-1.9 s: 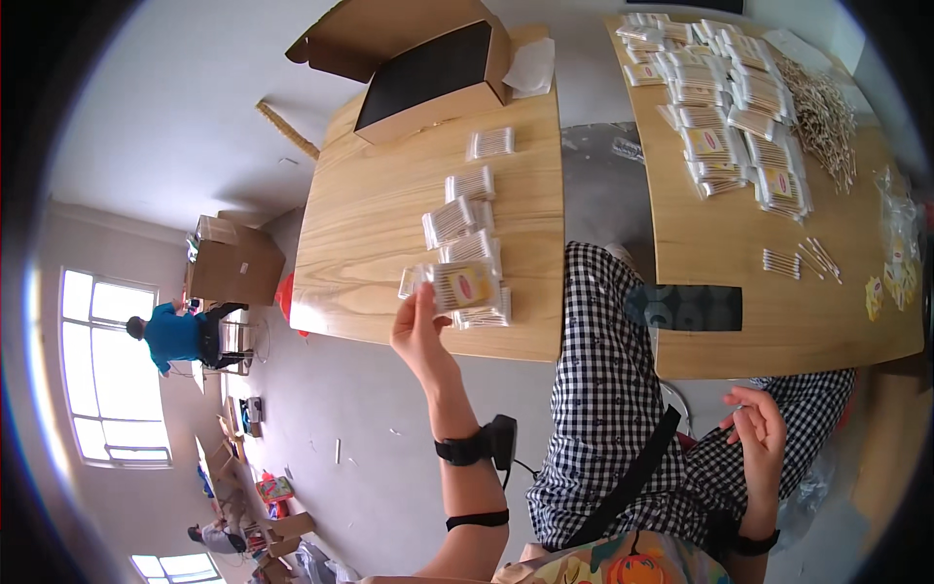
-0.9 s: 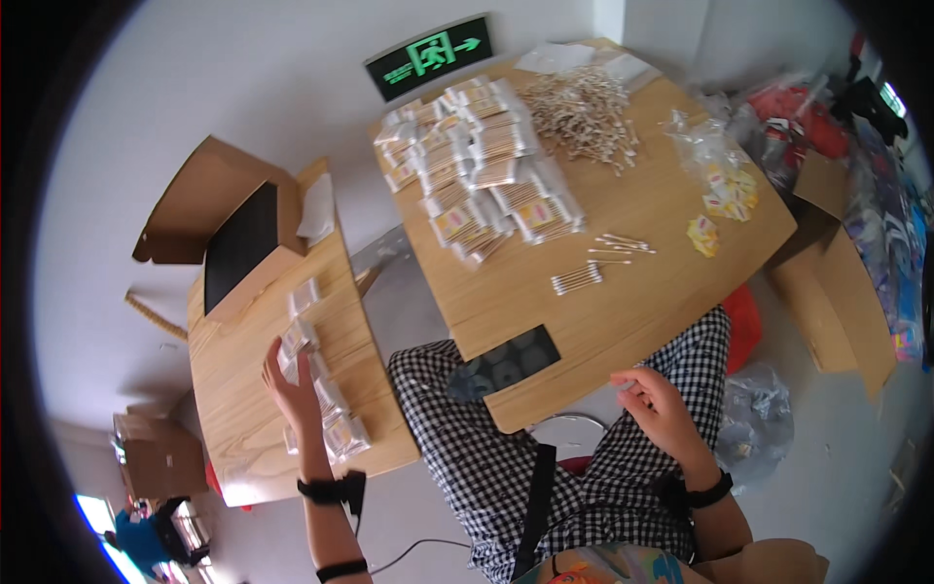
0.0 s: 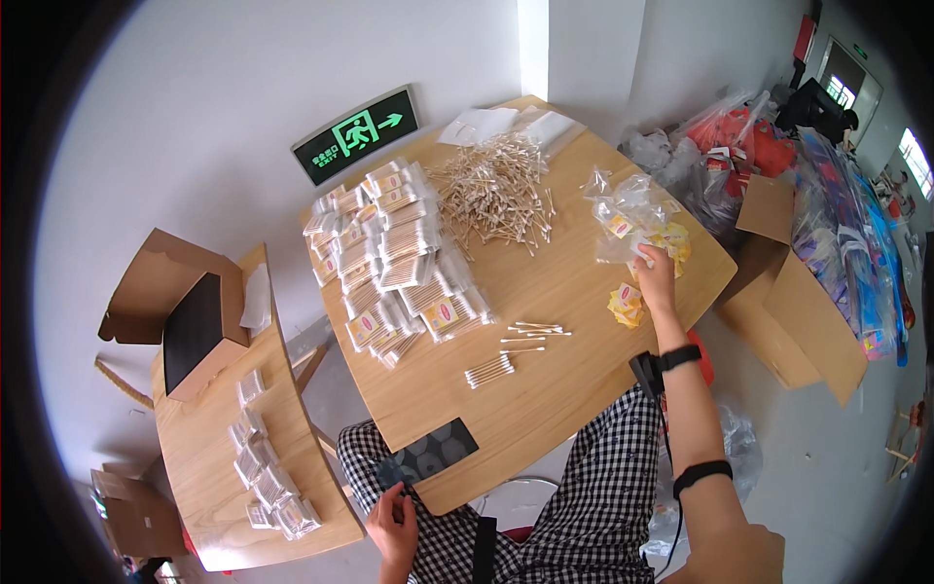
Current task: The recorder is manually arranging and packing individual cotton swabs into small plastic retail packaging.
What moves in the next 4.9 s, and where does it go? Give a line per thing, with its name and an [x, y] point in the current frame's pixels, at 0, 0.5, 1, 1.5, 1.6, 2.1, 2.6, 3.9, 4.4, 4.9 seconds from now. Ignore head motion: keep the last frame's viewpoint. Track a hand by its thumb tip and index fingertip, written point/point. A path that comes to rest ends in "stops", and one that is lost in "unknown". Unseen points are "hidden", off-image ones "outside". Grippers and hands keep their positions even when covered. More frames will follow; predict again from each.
small clear plastic bag: [636, 248] [486, 511] [472, 530] [450, 539] [440, 539] [428, 545] [386, 502] [402, 468] [392, 474] [392, 474]
neat row of cotton swabs: [489, 371] [489, 371] [489, 371] [489, 371] [489, 371] [489, 371] [489, 371] [489, 371] [489, 371] [501, 387]
small bunch of loose cotton swabs: [534, 334] [534, 334] [534, 334] [534, 334] [534, 334] [534, 334] [534, 334] [534, 334] [534, 334] [514, 336]
left hand: [405, 500]/[399, 489] [502, 521]/[470, 503] [473, 537]/[480, 527] [466, 543]/[462, 552] [455, 542]/[447, 554] [459, 556]/[428, 512] [407, 512]/[374, 479] [427, 479]/[392, 431] [481, 440]/[463, 402] [489, 408]/[488, 386]
right hand: [634, 258]/[637, 246] [507, 502]/[501, 494] [490, 543]/[482, 522] [467, 536]/[467, 527] [461, 539]/[461, 534] [440, 545]/[439, 536] [463, 529]/[454, 510] [491, 523]/[477, 498] [521, 439]/[517, 412] [527, 341]/[525, 328]

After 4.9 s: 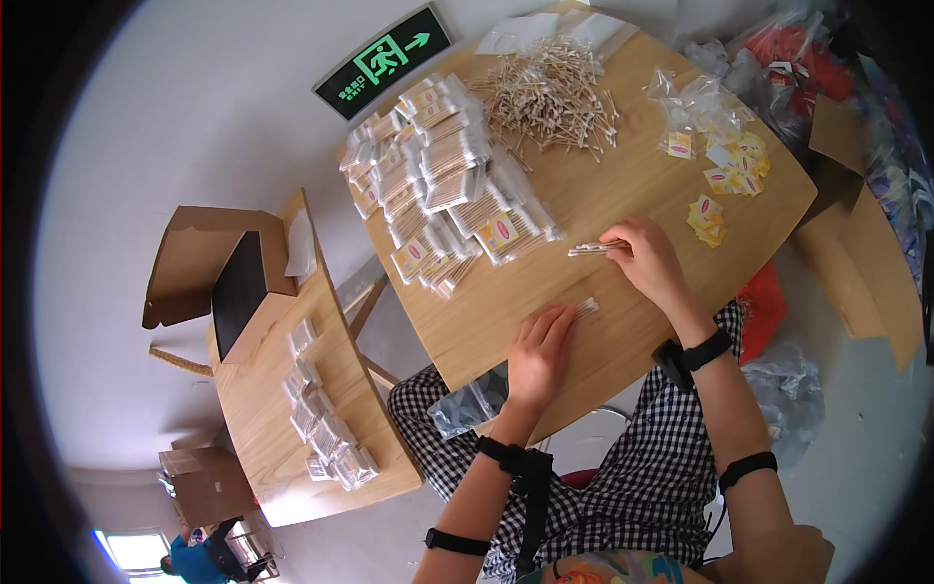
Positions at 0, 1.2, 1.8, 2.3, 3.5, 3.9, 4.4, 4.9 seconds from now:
neat row of cotton swabs: [582, 308] [588, 330] [586, 330] [578, 332] [575, 335] [571, 340] stops
small bunch of loose cotton swabs: [595, 248] [580, 299] [575, 307] [567, 310] hidden hidden hidden hidden
left hand: [569, 331]/[568, 306] [618, 353]/[568, 302] [609, 351]/[573, 306] [593, 343]/[535, 306] [532, 338]/[518, 298] [555, 329]/[538, 296] [588, 393]/[575, 381] [590, 360]/[548, 298]
right hand: [610, 254]/[607, 239] [608, 258]/[602, 248] [599, 309]/[595, 306] [600, 299]/[603, 292] [613, 300]/[588, 280] [579, 308]/[572, 287] [600, 286]/[598, 267] [611, 276]/[611, 258]

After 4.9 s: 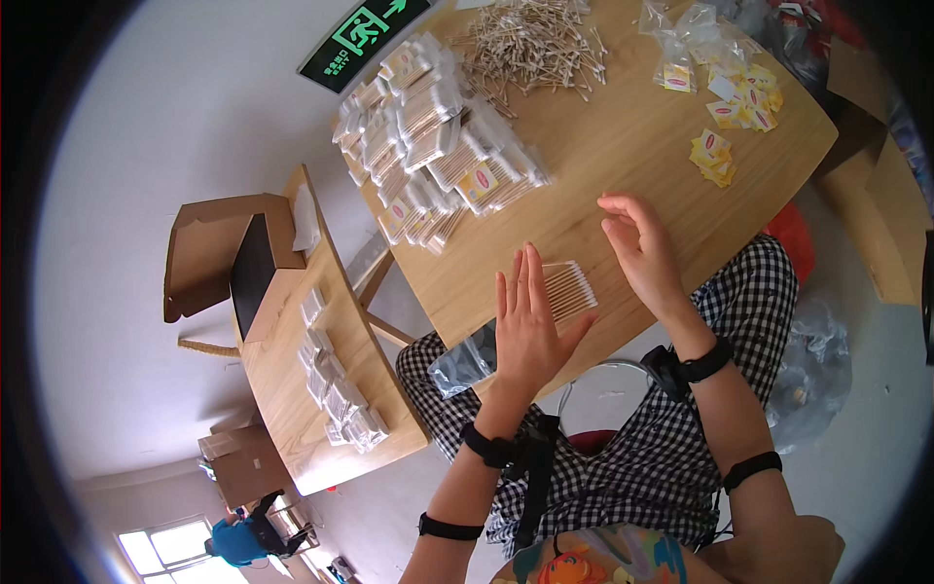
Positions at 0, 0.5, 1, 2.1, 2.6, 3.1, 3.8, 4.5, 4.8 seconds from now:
neat row of cotton swabs: [565, 291] [578, 288] [581, 287] [581, 286] [583, 288] [582, 289] [584, 290] [562, 305] [557, 316]
left hand: [592, 314]/[539, 249] [615, 320]/[553, 265] unknown
right hand: [610, 222]/[607, 203] [613, 257]/[607, 265] [615, 279]/[614, 295] [618, 268]/[607, 279] [615, 265]/[604, 274] [611, 264]/[603, 272] [609, 259]/[599, 262] [589, 260]/[567, 242] [571, 271]/[567, 238]

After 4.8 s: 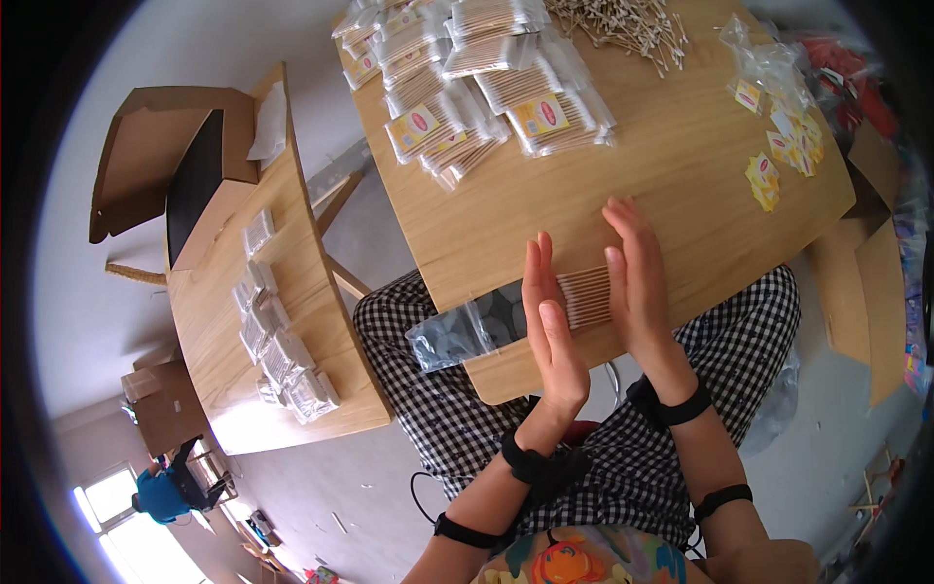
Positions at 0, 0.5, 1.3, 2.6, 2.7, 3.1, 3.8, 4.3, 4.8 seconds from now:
small clear plastic bag: [445, 340] [445, 340] [479, 327] [476, 330] [477, 330] [477, 332] [461, 329] [478, 324] [476, 325]
neat row of cotton swabs: [585, 298] [557, 304] [517, 308] [502, 321] [502, 321] [505, 326] [466, 328] [489, 321] [484, 321]
left hand: [539, 305]/[526, 242] [519, 307]/[510, 250] [497, 356]/[465, 297] [499, 348]/[472, 301] [499, 348]/[472, 301] [502, 350]/[472, 304] [497, 339]/[469, 292] [455, 308]/[425, 281] [447, 301]/[430, 280]
right hand: [608, 248]/[609, 211] [551, 267]/[546, 221] [523, 263]/[501, 221] [499, 281]/[473, 241] [500, 281]/[474, 241] [512, 284]/[486, 243] [466, 285]/[450, 243] [758, 215]/[771, 185] [757, 175]/[773, 162]

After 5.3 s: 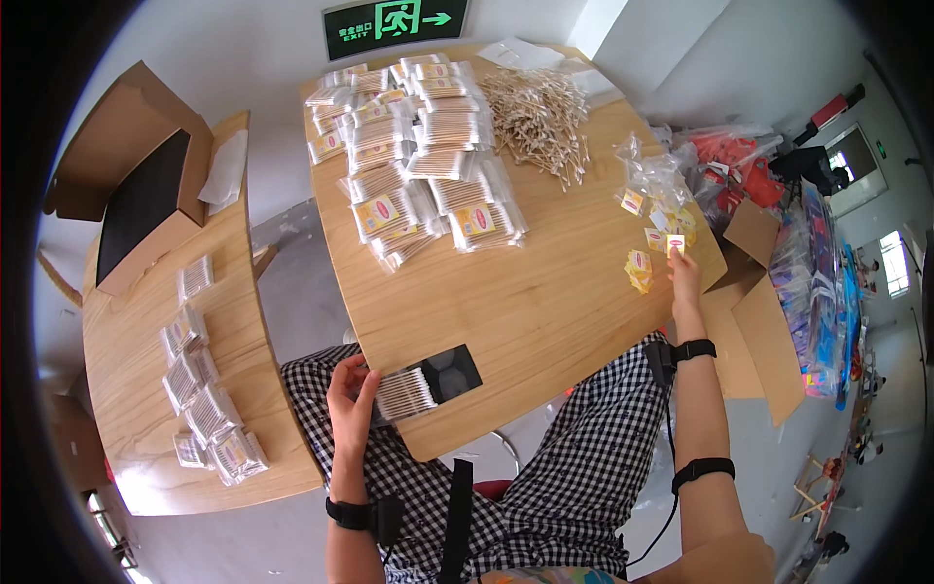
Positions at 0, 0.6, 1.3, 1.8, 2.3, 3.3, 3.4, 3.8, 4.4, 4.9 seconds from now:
yellow label card: [676, 245] [471, 382] [442, 381] [436, 376] [420, 386] [415, 387] [415, 387] [415, 389] [405, 393] [396, 397]
left hand: [377, 372]/[367, 355] [394, 377]/[382, 379] [408, 388]/[391, 387] [409, 390]/[391, 389] [408, 389]/[391, 387] [407, 390]/[392, 384] [408, 390]/[393, 384] [409, 390]/[393, 384] [407, 390]/[388, 384] [510, 349]/[499, 321]
right hand: [668, 248]/[667, 250] [473, 381]/[475, 376] [436, 373]/[442, 368] [426, 364]/[433, 362] [419, 374]/[426, 368] [451, 386]/[447, 370] [450, 387]/[445, 373] [469, 366]/[456, 350] [442, 371]/[421, 341] [555, 309]/[558, 287]

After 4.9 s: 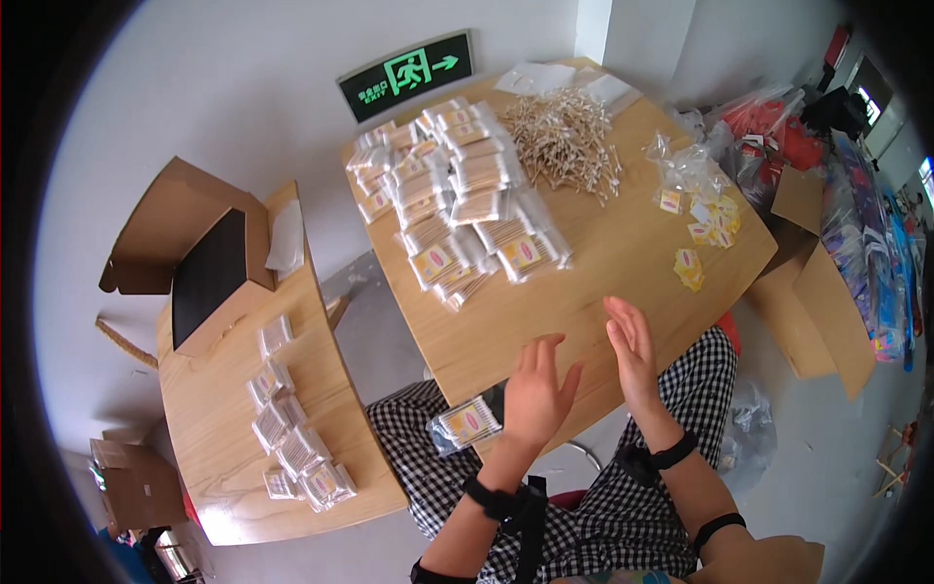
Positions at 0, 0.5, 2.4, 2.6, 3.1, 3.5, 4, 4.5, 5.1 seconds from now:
heap of loose cotton swabs: [563, 140] [563, 140] [598, 188] [596, 196] stops
handful of cotton swabs: hidden hidden [614, 268] [587, 321] [601, 310] [583, 333] [587, 328] [585, 339] [584, 348]
left hand: [572, 367]/[558, 343] [592, 346]/[582, 317] [567, 339]/[565, 319] [563, 340]/[561, 320] [603, 329]/[592, 301] [575, 349]/[573, 326] [554, 352]/[559, 344] [559, 384]/[565, 377] [587, 370]/[562, 327]
right hand: [609, 324]/[611, 301] [579, 220]/[622, 183] [613, 279]/[617, 275] [595, 326]/[603, 319] [622, 317]/[604, 289] [607, 323]/[593, 311] [617, 311]/[613, 308] [606, 307]/[607, 304] [599, 333]/[597, 330]

